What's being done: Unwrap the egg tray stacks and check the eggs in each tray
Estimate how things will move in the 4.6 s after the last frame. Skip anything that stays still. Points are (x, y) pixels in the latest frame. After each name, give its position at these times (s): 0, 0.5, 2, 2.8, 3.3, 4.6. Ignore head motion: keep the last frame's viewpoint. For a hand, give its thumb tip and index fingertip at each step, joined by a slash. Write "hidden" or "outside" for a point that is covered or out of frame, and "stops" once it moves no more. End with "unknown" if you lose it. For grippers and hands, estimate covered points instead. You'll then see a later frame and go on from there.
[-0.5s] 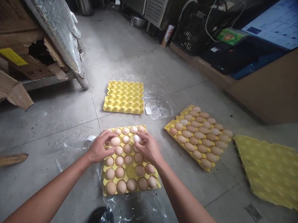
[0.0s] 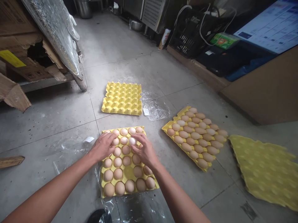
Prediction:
left hand: (113, 144)/(118, 139) (123, 143)/(127, 145) (114, 140)/(117, 136) (106, 138)/(108, 129) (106, 137)/(110, 132) (112, 138)/(116, 130)
right hand: (133, 145)/(131, 136) (134, 141)/(131, 138) (128, 146)/(128, 139) (139, 129)/(139, 127) (140, 132)/(141, 132) (140, 132)/(140, 126)

